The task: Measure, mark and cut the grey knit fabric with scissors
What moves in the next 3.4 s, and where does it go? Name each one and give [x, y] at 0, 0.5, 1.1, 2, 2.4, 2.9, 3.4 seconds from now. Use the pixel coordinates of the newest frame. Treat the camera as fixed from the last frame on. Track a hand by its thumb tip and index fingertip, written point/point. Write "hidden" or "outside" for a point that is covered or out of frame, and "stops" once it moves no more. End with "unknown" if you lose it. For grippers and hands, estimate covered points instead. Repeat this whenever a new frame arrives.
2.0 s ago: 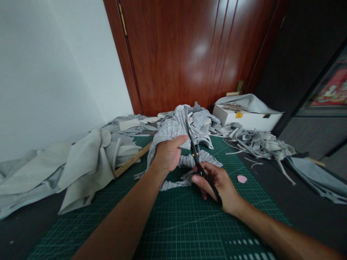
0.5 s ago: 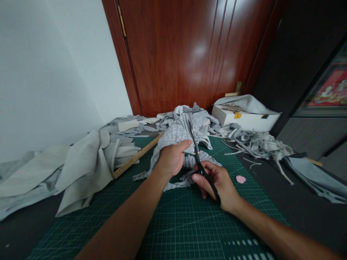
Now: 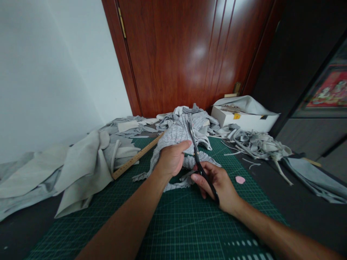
grey knit fabric: hidden [175, 136] [176, 138] [174, 140] [172, 139] [172, 144] [165, 131]
right hand: [189, 178]/[195, 175] [188, 178]/[195, 175] [188, 180]/[195, 175] [191, 173]/[196, 173] [189, 179]/[195, 174] [186, 185]/[191, 179] [186, 186]/[191, 179]

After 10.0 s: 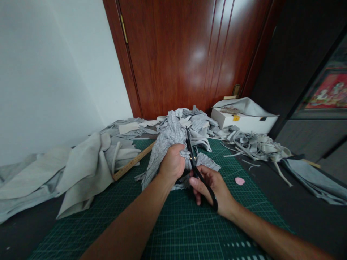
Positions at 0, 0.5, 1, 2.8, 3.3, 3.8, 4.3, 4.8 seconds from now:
grey knit fabric: [170, 138] [168, 137] [170, 139] [172, 141] [172, 141] [172, 141] [167, 137] [158, 140]
left hand: [188, 145]/[187, 138] [187, 144]/[185, 138] [188, 146]/[185, 142] [188, 148]/[188, 147] [189, 148]/[189, 147] [188, 145]/[185, 140] [179, 140]/[173, 128] [175, 129]/[176, 127]
right hand: [185, 184]/[192, 180] [185, 183]/[192, 180] [186, 182]/[192, 179] [187, 178]/[194, 180] [188, 176]/[193, 179] [188, 175]/[194, 177] [187, 178]/[192, 179] [184, 184]/[189, 183]

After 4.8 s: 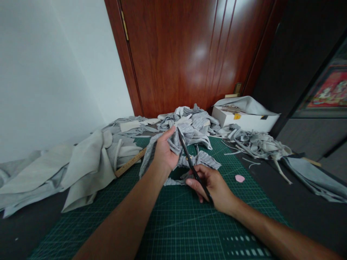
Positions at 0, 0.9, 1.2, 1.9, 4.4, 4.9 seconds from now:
black-handled scissors: [190, 164] [189, 165] [190, 164] [193, 164] [198, 160] [198, 160]
grey knit fabric: [159, 137] [157, 135] [160, 130] [164, 134] [171, 140] [171, 140]
left hand: [176, 127]/[177, 125] [175, 126]/[176, 123] [177, 127]/[174, 118] [184, 129]/[184, 129] [193, 136]/[194, 146] unknown
right hand: [184, 180]/[189, 179] [185, 184]/[189, 180] [185, 183]/[189, 180] [187, 183]/[191, 178] [190, 173]/[195, 174] [191, 171]/[195, 174]

